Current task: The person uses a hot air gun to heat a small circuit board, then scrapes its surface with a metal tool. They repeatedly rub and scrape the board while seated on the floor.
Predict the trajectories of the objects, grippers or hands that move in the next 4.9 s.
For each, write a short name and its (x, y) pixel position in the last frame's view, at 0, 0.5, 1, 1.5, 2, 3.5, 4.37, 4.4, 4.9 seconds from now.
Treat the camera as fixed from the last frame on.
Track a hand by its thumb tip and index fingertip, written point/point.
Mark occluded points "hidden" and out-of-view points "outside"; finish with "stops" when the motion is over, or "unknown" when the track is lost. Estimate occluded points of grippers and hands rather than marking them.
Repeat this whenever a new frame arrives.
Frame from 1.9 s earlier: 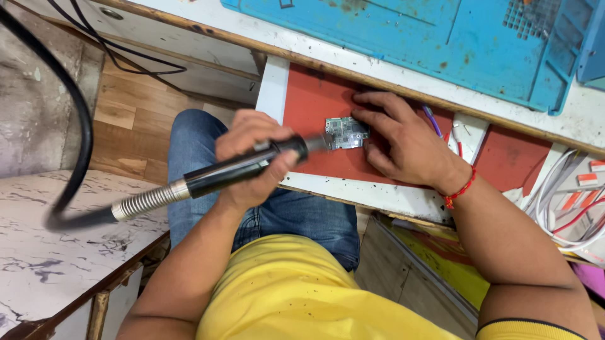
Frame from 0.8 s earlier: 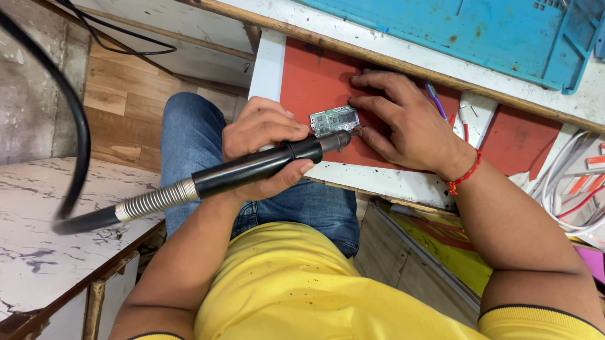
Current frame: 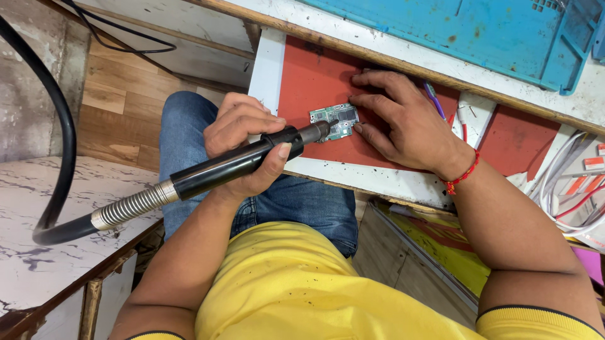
black hot air gun: (232, 165) (233, 165) (244, 161) (242, 155) (238, 159) (250, 165) (236, 162) (236, 161) (229, 151)
small green circuit board: (335, 121) (336, 123) (335, 123) (337, 123) (337, 111) (339, 115) (343, 111) (345, 111) (348, 110)
left hand: (291, 146)/(280, 128) (294, 144)/(281, 126) (306, 147)/(292, 119) (306, 147)/(291, 121) (302, 155)/(293, 131) (311, 161)/(300, 135) (297, 148)/(286, 127) (295, 145)/(284, 125) (292, 139)/(282, 120)

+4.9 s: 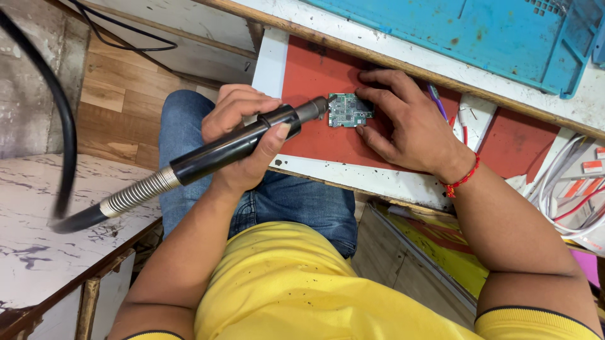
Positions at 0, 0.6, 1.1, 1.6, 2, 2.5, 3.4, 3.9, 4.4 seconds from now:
black hot air gun: (231, 148) (241, 154) (247, 151) (248, 151) (244, 152) (233, 152) (238, 155) (241, 160) (246, 164)
small green circuit board: (350, 110) (346, 117) (347, 119) (339, 123) (340, 124) (337, 116) (342, 118) (338, 114) (336, 114)
left hand: (294, 137)/(284, 118) (299, 136)/(283, 112) (309, 148)/(296, 122) (311, 151)/(298, 121) (308, 146)/(294, 120) (300, 143)/(289, 119) (308, 149)/(293, 121) (308, 155)/(294, 127) (304, 152)/(293, 126)

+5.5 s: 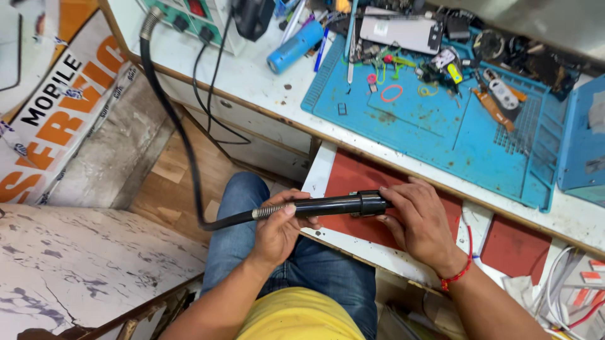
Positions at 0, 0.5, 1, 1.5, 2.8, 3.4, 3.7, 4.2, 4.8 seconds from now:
black hot air gun: (336, 205) (228, 13) (228, 85) stops
small green circuit board: hidden (360, 198) (360, 198) (366, 195) (381, 198) (376, 204) (383, 201) stops
purple toothbrush: (450, 201) (450, 201) (427, 214) (394, 209) (392, 220) (375, 226) (396, 224) (399, 199) (385, 224)
left hand: (291, 209)/(304, 196) (205, 41)/(214, 25) unknown
right hand: (383, 220)/(387, 191) (451, 221)/(485, 209) (425, 221)/(432, 214) (393, 225)/(389, 199) (397, 233)/(384, 204) (398, 239)/(384, 208) (398, 235)/(384, 208) (402, 235)/(387, 200) (395, 234)/(378, 202)

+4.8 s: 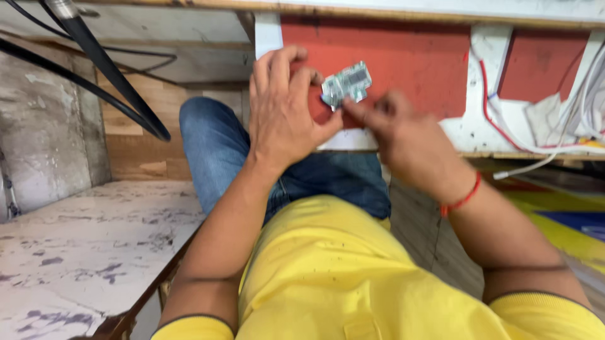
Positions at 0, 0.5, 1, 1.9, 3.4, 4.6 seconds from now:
small green circuit board: (346, 85) (345, 82) (344, 90) (338, 85) (333, 89) (345, 74)
purple toothbrush: (365, 113) (387, 75) (372, 82) (369, 76) (356, 100) (355, 107)
right hand: (380, 121)/(348, 89) (397, 120)/(368, 82) (394, 117)/(368, 80) (385, 115)/(350, 81) (375, 117)/(346, 78) (384, 119)/(351, 88)

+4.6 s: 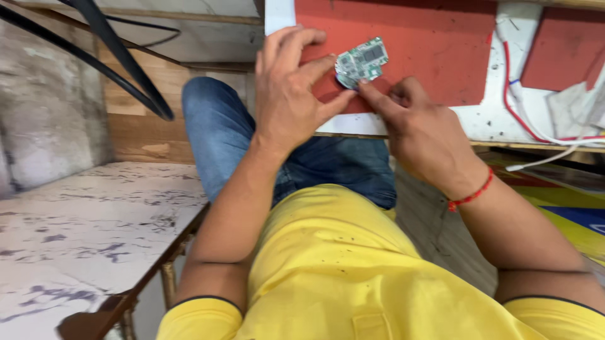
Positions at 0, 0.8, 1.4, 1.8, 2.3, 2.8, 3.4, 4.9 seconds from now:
small green circuit board: (362, 62) (359, 77) (359, 88) (357, 75) (356, 82) (361, 73) (356, 83) (360, 75)
purple toothbrush: (372, 96) (386, 84) (371, 113) (390, 78) (369, 99) (374, 98) (371, 108) (383, 92)
left hand: (346, 95)/(331, 63) (343, 114)/(329, 83) (345, 106)/(331, 73) (345, 102)/(330, 71) (345, 106)/(325, 71) (347, 104)/(327, 71) (346, 101)/(325, 67) (346, 103)/(325, 73)
right hand: (401, 111)/(369, 76) (399, 126)/(371, 89) (402, 113)/(372, 77) (405, 111)/(375, 71) (399, 107)/(371, 71) (391, 112)/(367, 76) (397, 106)/(367, 69) (404, 115)/(374, 80)

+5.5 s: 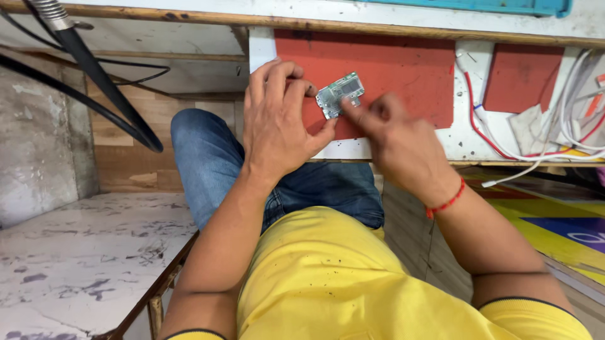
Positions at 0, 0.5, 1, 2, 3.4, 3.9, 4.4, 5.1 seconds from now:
small green circuit board: (339, 95) (340, 88) (341, 79) (342, 93) (341, 90) (343, 87) (337, 87) (335, 96)
purple toothbrush: (358, 114) (355, 100) (360, 102) (369, 106) (354, 119) (360, 108) (367, 96) (364, 100)

